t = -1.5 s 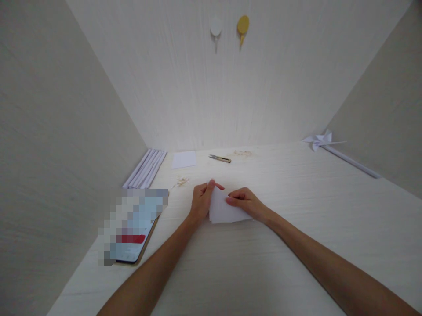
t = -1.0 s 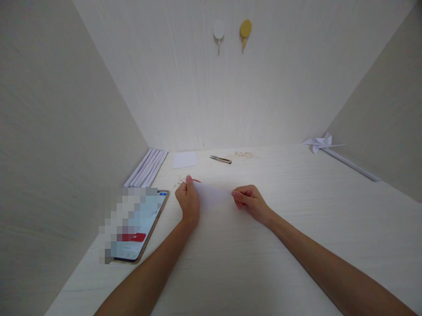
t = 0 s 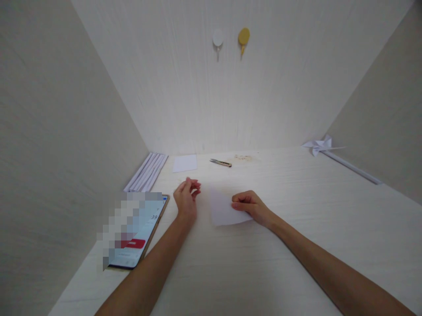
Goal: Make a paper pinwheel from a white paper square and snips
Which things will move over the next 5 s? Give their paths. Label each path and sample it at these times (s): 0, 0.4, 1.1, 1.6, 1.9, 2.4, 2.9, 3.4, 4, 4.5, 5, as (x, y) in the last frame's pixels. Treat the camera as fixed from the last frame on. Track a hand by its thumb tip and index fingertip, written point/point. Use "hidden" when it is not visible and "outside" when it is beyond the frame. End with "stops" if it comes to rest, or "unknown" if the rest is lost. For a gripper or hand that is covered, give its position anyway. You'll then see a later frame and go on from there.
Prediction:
white paper square: (225, 209) (222, 205) (224, 209) (225, 214) (224, 211) (193, 189) (213, 198) (216, 198) (220, 212) (220, 210) (222, 205)
left hand: (194, 177)/(199, 183) (220, 188)/(214, 200) (225, 193)/(220, 201) (200, 180)/(200, 183) (218, 187)/(217, 196) (183, 179)/(184, 192) (204, 182)/(201, 193) (208, 183)/(207, 193) (203, 181)/(204, 182) (213, 184)/(214, 184) (207, 179)/(213, 184)
right hand: (230, 205)/(241, 210) (228, 200)/(238, 208) (226, 202)/(233, 208) (226, 206)/(239, 211) (228, 202)/(239, 209) (234, 192)/(241, 204) (229, 200)/(230, 204) (230, 194)/(230, 198) (225, 205)/(232, 213) stops

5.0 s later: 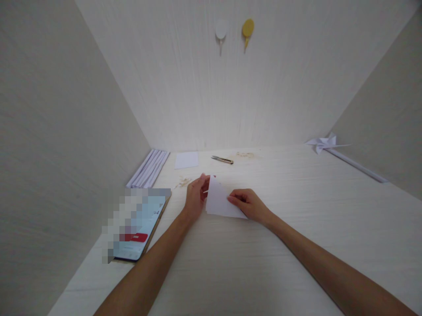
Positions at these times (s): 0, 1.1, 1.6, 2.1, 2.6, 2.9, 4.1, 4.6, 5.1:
white paper square: (222, 201) (225, 183) (234, 179) (236, 176) (232, 182) (229, 183) (235, 181) (226, 186) (221, 184)
left hand: (208, 176)/(214, 180) (227, 192)/(229, 189) (217, 183)/(217, 184) (236, 196)/(234, 192) (220, 185)/(220, 186) (216, 180)/(215, 176) (200, 173)/(210, 174) (218, 181)/(219, 180) (210, 178)/(212, 177)
right hand: (226, 198)/(232, 207) (230, 191)/(228, 188) (241, 180)/(238, 175) (241, 179)/(238, 172) (243, 179)/(238, 176) (240, 181)/(236, 183) (244, 177)/(241, 177) (240, 187)/(234, 188) (245, 188)/(247, 188)

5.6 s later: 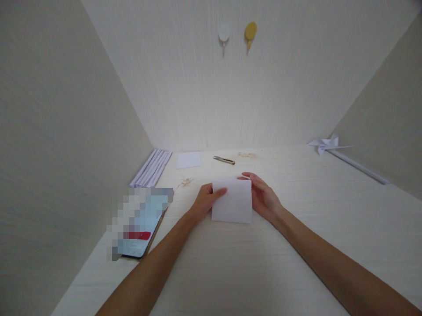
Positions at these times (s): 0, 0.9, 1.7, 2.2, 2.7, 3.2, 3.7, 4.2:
white paper square: (232, 201) (234, 189) (231, 176) (231, 174) (233, 172) stops
left hand: (227, 188)/(226, 189) (217, 181)/(218, 180) (214, 178)/(215, 183) (212, 177)/(214, 183) (214, 177)/(216, 185) (216, 178)/(217, 185) (216, 179)/(218, 186) (218, 180)/(221, 182)
right hand: (249, 176)/(246, 176) (247, 182)/(249, 178) (256, 173)/(251, 175) (253, 173)/(253, 178) (254, 173)/(256, 179) (255, 174)/(259, 181) (256, 174)/(259, 181) (252, 175)/(253, 171)

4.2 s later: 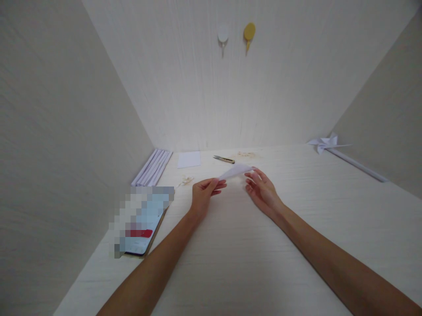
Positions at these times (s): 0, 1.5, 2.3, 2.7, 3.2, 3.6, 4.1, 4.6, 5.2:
white paper square: (235, 171) (240, 182) (235, 182) (235, 183) (249, 172) (238, 171) (242, 185) (237, 180) (231, 194)
left hand: (218, 179)/(221, 180) (231, 184)/(229, 182) (229, 184)/(225, 184) (229, 185)/(220, 182) (233, 187)/(229, 187) (222, 182)/(221, 183) (222, 188)/(221, 184) (222, 179)/(226, 178) (221, 180)/(222, 184)
right hand: (251, 173)/(252, 170) (233, 189)/(232, 181) (235, 186)/(234, 180) (234, 187)/(233, 181) (247, 177)/(251, 172) (261, 170)/(255, 172) (251, 176)/(250, 172) (245, 177)/(244, 173) (236, 187)/(229, 177)

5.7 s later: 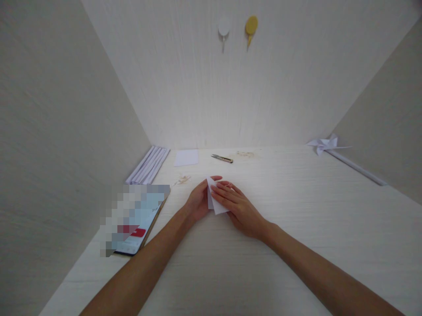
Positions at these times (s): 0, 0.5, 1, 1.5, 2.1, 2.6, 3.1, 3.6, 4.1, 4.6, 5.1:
left hand: (214, 180)/(220, 179) (213, 178)/(220, 180) (213, 176)/(219, 179) (217, 178)/(223, 176) (222, 183)/(225, 177) (213, 171)/(219, 171) stops
right hand: (228, 206)/(208, 193) (219, 216)/(207, 197) (224, 194)/(225, 192) (222, 197)/(218, 196) (222, 198)/(217, 188) (221, 201)/(221, 198) (221, 202)/(219, 195) (220, 203)/(219, 197) stops

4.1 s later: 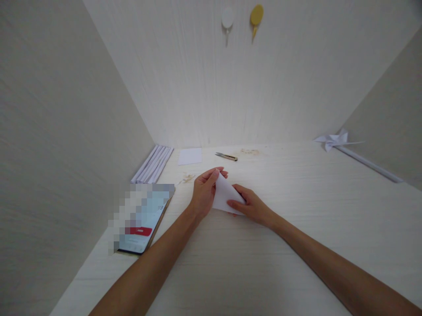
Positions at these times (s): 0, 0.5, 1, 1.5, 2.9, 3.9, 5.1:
white paper square: (226, 195) (226, 196) (226, 196) (225, 196) (225, 196) (224, 187) (234, 184)
left hand: (220, 170)/(222, 169) (220, 170)/(221, 171) (220, 170)/(221, 171) (216, 170)/(219, 170) (211, 167)/(225, 169) (204, 169)/(208, 168) (211, 170)/(216, 170)
right hand: (227, 203)/(226, 197) (227, 203)/(225, 197) (227, 204)/(226, 199) (227, 204)/(226, 202) (226, 204)/(226, 201) (233, 194)/(239, 174) (252, 174)/(251, 169)

